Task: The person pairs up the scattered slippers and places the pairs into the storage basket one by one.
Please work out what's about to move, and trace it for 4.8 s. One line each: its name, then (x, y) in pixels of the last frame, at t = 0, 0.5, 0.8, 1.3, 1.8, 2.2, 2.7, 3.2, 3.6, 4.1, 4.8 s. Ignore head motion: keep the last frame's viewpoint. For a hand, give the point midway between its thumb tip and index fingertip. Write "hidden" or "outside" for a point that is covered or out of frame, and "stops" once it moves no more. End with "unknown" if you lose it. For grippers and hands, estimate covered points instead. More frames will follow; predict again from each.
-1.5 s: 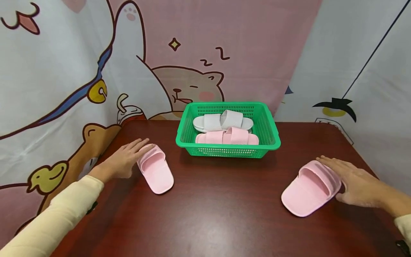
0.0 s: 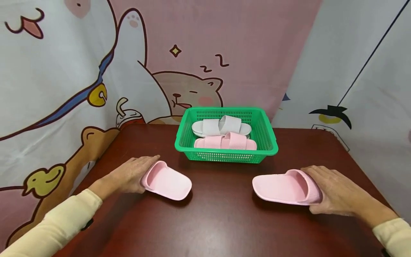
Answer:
pink slipper: (166, 181) (180, 181) (195, 185) (213, 187) (222, 189) (222, 187) (217, 191) (213, 178) (217, 145) (221, 126) (221, 124)
pink slipper: (287, 188) (275, 186) (263, 186) (244, 186) (237, 186) (236, 184) (230, 184) (225, 169) (229, 137) (231, 117) (228, 116)
left hand: (157, 174) (170, 179) (183, 183) (206, 186) (221, 188) (224, 188) (213, 190) (209, 176) (212, 147) (217, 127) (216, 126)
right hand: (309, 190) (296, 190) (284, 189) (264, 188) (247, 186) (241, 186) (250, 168) (276, 143) stops

